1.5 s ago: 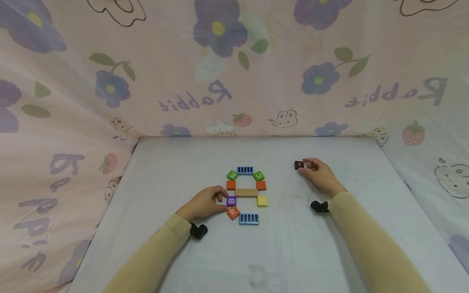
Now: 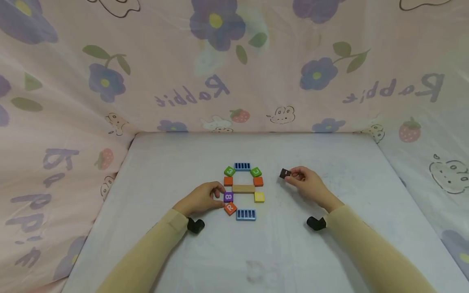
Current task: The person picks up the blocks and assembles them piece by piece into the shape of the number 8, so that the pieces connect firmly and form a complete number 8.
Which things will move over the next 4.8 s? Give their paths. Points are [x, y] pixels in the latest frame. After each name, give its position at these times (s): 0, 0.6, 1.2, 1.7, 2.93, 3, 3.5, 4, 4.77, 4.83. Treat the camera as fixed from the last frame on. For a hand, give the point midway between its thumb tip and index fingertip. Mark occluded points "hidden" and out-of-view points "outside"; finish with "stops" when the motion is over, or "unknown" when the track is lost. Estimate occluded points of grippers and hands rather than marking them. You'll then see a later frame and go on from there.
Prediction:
dark brown square block: [285, 173] [265, 209] [263, 209] [261, 208] stops
right hand: [290, 177] [270, 211] [269, 213] [267, 212] stops

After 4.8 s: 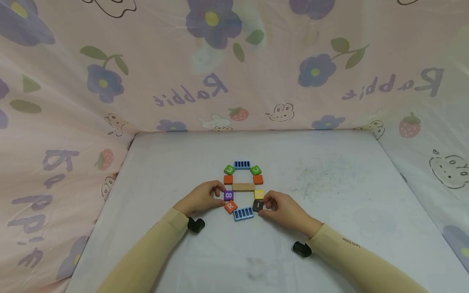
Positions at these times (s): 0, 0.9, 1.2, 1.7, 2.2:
right hand: [264, 211] [265, 210] [256, 210] [249, 215] [250, 218]

